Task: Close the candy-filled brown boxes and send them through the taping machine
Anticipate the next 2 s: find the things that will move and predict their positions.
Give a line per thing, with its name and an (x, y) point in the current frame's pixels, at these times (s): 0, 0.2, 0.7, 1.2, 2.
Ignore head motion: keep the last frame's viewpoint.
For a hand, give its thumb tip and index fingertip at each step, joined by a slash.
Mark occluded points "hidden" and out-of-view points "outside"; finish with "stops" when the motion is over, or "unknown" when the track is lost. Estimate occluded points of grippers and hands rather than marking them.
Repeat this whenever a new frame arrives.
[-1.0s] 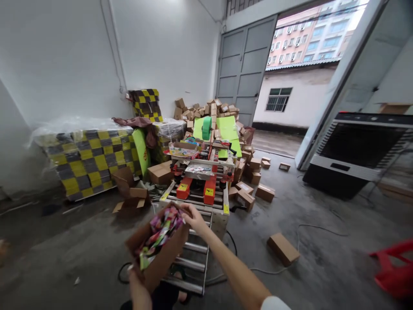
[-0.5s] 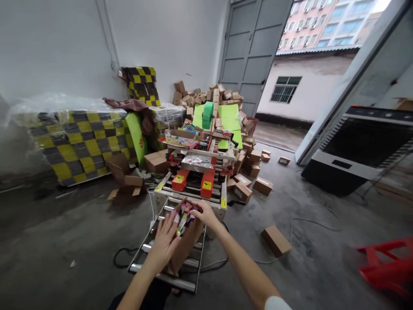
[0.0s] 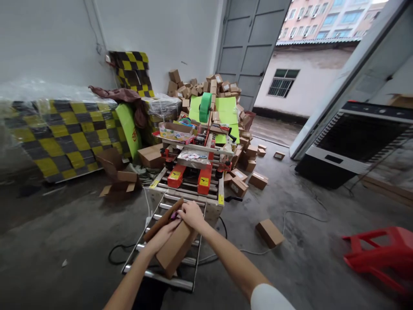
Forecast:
brown cardboard box of candy: (172, 239) (173, 237) (177, 231) (176, 225) (175, 223)
right hand: (178, 211)/(182, 213) (181, 211)/(183, 210) (184, 219)/(190, 206) (177, 234)/(186, 212) (180, 225)/(187, 210)

